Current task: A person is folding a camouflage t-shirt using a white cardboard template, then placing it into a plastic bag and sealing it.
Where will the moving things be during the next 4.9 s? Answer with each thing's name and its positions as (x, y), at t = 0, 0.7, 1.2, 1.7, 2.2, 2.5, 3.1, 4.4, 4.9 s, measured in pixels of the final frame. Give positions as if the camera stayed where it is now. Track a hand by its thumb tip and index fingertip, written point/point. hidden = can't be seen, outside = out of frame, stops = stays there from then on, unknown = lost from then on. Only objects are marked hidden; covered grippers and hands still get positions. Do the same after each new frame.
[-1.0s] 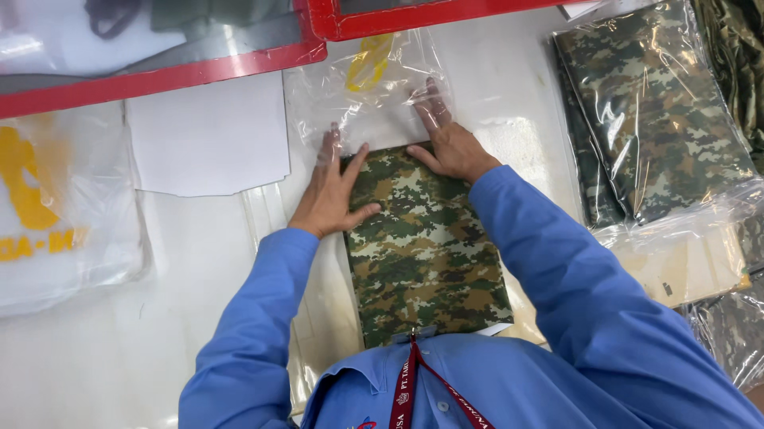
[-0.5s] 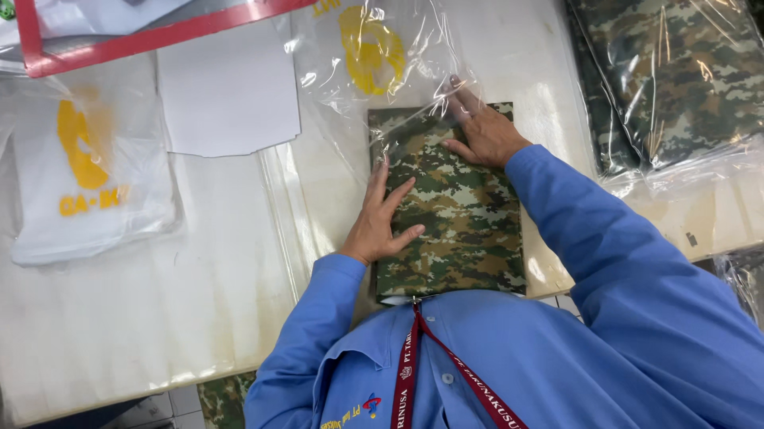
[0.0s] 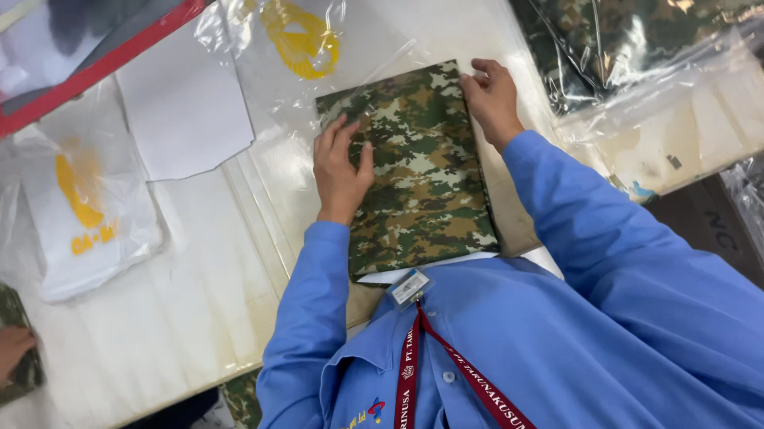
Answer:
folded camouflage t-shirt with white insert: (406, 170) (394, 190) (384, 183) (384, 182) (384, 182) (384, 182) (378, 186) (338, 198) (375, 186)
clear plastic bag with yellow logo: (313, 50) (311, 50) (314, 46) (286, 54) (330, 100) (356, 206) (368, 220) (327, 234) (381, 193)
left hand: (368, 152)/(359, 131) (390, 73)/(391, 74) (399, 80)/(398, 85) (292, 152)/(280, 137) (326, 203)/(325, 214) (361, 301)/(359, 314) (353, 312)/(353, 326) (96, 411)/(131, 416) (358, 287)/(347, 283)
right hand: (463, 83)/(475, 69) (422, 107)/(419, 93) (410, 96)/(410, 95) (403, 94)/(399, 91) (455, 143)/(454, 139) (492, 229)/(492, 226) (501, 201)/(496, 184) unknown

